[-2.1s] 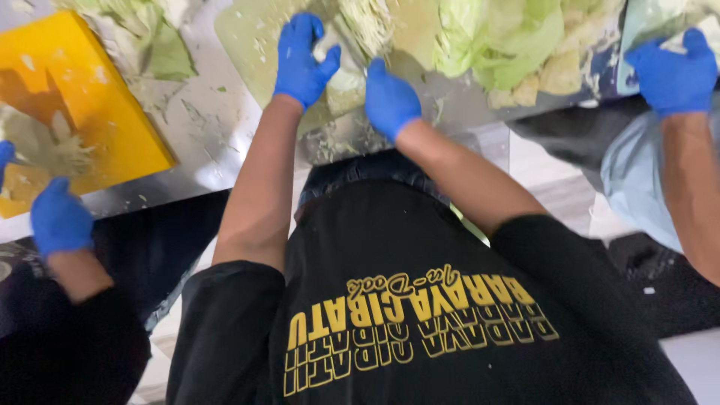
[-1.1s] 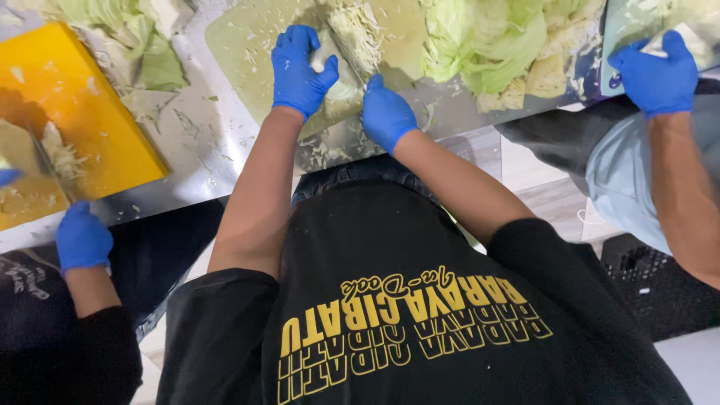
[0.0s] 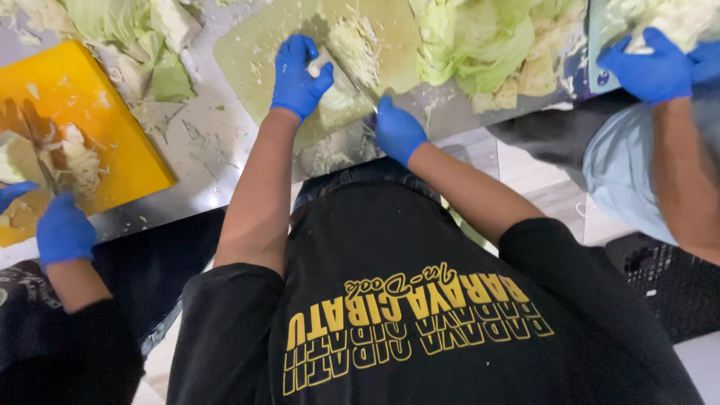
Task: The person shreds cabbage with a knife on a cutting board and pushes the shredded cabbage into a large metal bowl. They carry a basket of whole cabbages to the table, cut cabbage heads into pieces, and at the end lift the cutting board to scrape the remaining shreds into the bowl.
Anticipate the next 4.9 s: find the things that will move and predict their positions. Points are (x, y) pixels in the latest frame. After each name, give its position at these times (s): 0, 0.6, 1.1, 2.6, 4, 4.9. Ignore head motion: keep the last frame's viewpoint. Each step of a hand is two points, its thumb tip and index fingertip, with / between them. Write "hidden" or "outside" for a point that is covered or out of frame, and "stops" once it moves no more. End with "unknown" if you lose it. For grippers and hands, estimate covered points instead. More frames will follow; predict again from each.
kitchen knife with red handle: (353, 79) (346, 82) (343, 84) (340, 72) (349, 67) (350, 68)
left hand: (328, 65)/(312, 52) (336, 83)/(319, 68) (341, 98)/(323, 83) (326, 83)/(311, 69) (325, 88)/(291, 63) (338, 87)/(310, 73)
right hand: (368, 118)/(377, 105) (363, 116)/(373, 105) (360, 119)/(370, 115) (364, 105)/(373, 91) (371, 103)/(384, 104) (372, 97)/(388, 118)

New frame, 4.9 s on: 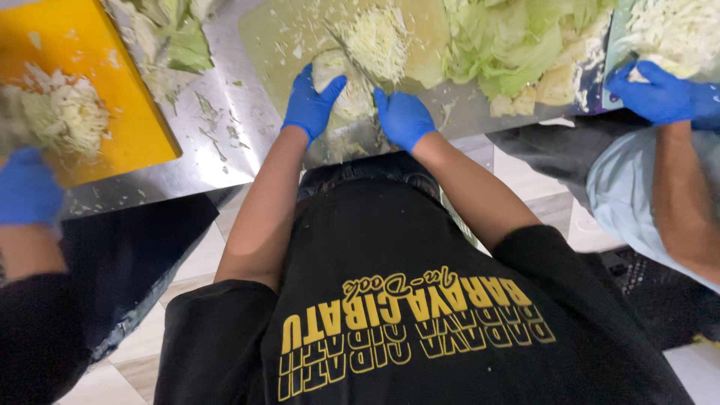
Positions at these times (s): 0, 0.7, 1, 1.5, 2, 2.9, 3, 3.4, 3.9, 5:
kitchen knife with red handle: (357, 64) (346, 73) (349, 74) (345, 67) (348, 48) (343, 76) (339, 79) (342, 86) (344, 59) (331, 66)
cabbage wedge: (340, 81) (337, 87) (336, 86) (333, 83) (326, 63) (317, 75) (311, 75) (310, 75) (297, 59) (314, 82)
left hand: (343, 82)/(315, 64) (341, 84)/(309, 61) (337, 85)/(308, 59) (337, 87)/(306, 57) (326, 62)/(302, 35) (328, 86)/(288, 64) (329, 87)/(288, 65) (328, 86)/(291, 68) (274, 48)/(279, 37) (329, 81)/(285, 61)
right hand: (376, 97)/(389, 120) (376, 97)/(387, 115) (371, 94)/(382, 113) (369, 92)/(385, 112) (366, 65)/(371, 104) (360, 108)/(364, 126) (358, 115)/(367, 127) (361, 127)/(356, 111) (369, 94)/(373, 97) (356, 98)/(371, 119)

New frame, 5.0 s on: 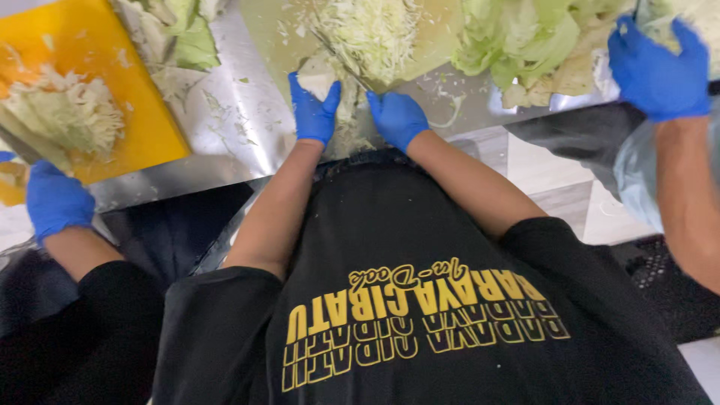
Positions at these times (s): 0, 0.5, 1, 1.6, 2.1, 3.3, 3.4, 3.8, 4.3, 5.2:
kitchen knife with red handle: (343, 63) (342, 54) (344, 64) (334, 53) (344, 57) (355, 31) (347, 40) (343, 61) (331, 62) (341, 68)
cabbage wedge: (325, 80) (323, 69) (327, 70) (317, 63) (328, 64) (314, 48) (314, 51) (315, 67) (311, 67) (330, 82)
left hand: (341, 79)/(297, 59) (345, 70)/(290, 48) (326, 78)/(296, 51) (327, 73)/(292, 54) (333, 72)/(296, 51) (314, 52)/(281, 35) (323, 61)/(295, 52) (342, 84)/(314, 63) (308, 66)/(293, 64) (322, 75)/(301, 57)
right hand: (367, 95)/(382, 116) (364, 82)/(381, 99) (370, 92)/(384, 110) (359, 88)/(375, 106) (368, 93)/(381, 107) (382, 64)/(395, 87) (371, 71)/(387, 92) (362, 87)/(379, 107) (358, 89)/(377, 108) (365, 98)/(382, 115)

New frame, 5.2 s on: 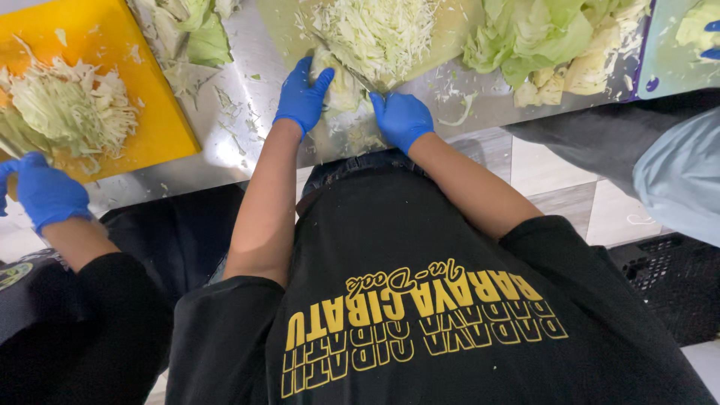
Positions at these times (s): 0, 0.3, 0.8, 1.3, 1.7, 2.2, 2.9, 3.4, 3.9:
kitchen knife with red handle: (349, 68) (340, 64) (337, 57) (364, 34) (333, 44) (347, 32) (333, 46) (319, 49) (337, 54)
cabbage wedge: (338, 81) (335, 81) (337, 79) (325, 51) (317, 53) (323, 47) (321, 54) (317, 51) (317, 57)
left hand: (330, 74)/(309, 56) (330, 70)/(310, 51) (331, 73)/(311, 52) (330, 71)/(307, 54) (330, 68)/(292, 49) (327, 53)/(286, 31) (321, 60)/(287, 36) (328, 60)/(290, 34) (332, 72)/(287, 49)
right hand: (372, 98)/(388, 114) (366, 92)/(381, 107) (364, 86)/(381, 102) (388, 57)/(403, 81) (361, 74)/(381, 88) (367, 52)/(379, 87) (358, 72)/(380, 88) (363, 79)/(380, 98) (362, 87)/(381, 107)

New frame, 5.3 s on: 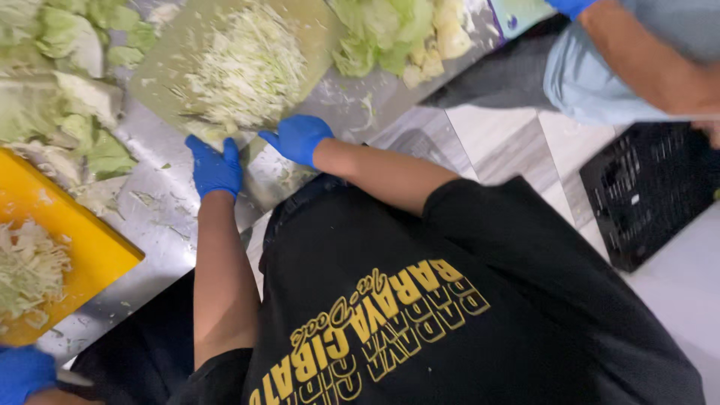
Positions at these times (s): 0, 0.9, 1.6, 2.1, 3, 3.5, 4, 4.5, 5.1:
kitchen knife with red handle: (231, 127) (235, 128) (204, 126) (180, 118) (201, 103) (236, 97) (247, 88) (244, 102) (259, 115)
cabbage wedge: (215, 134) (223, 135) (198, 139) (160, 137) (196, 125) (217, 122) (239, 117) stops
left hand: (231, 140)/(187, 138) (212, 124)/(191, 115) (197, 137)/(187, 131) (150, 128)/(119, 117) (176, 112)/(172, 112) (211, 118)/(185, 112) (249, 133)/(221, 120) (249, 116)/(209, 112) (241, 119)/(219, 122)
right hand: (260, 134)/(287, 141) (277, 149)/(285, 139) (246, 137)/(250, 138) (216, 127)/(216, 125) (240, 116)/(244, 111) (282, 117)/(281, 108) (296, 118)/(303, 108) (299, 127)/(294, 114) (306, 143)/(314, 133)

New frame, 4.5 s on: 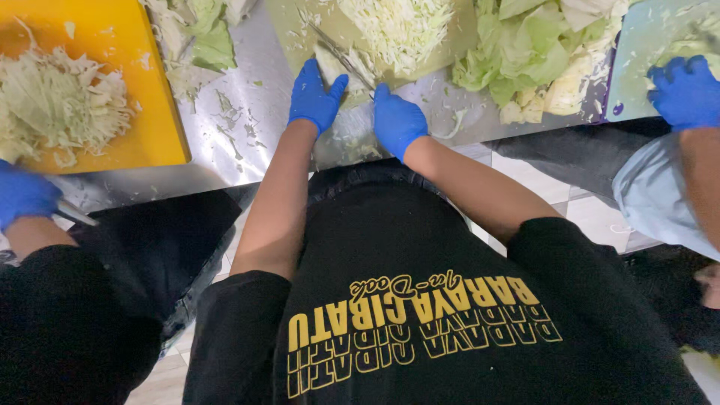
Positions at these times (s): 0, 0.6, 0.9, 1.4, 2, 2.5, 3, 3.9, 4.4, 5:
kitchen knife with red handle: (345, 61) (355, 79) (352, 80) (342, 60) (338, 76) (337, 72) (340, 77) (338, 74) (334, 73) (318, 67)
cabbage wedge: (340, 68) (341, 73) (340, 76) (331, 66) (328, 70) (326, 64) (329, 74) (332, 73) (327, 72) (320, 74)
left hand: (347, 76)/(311, 53) (338, 75)/(317, 67) (336, 73)/(319, 68) (333, 79)/(310, 73) (333, 77)/(311, 71) (331, 74)/(308, 74) (328, 76)/(309, 74) (325, 78)/(310, 72) stops
right hand: (381, 108)/(383, 94) (383, 125)/(394, 120) (381, 130)/(391, 123) (369, 106)/(376, 94) (366, 119)/(377, 111) (359, 110)/(370, 98) (370, 113)/(379, 95) (366, 109)/(373, 99) (361, 108)/(371, 92) (355, 101)/(359, 91)

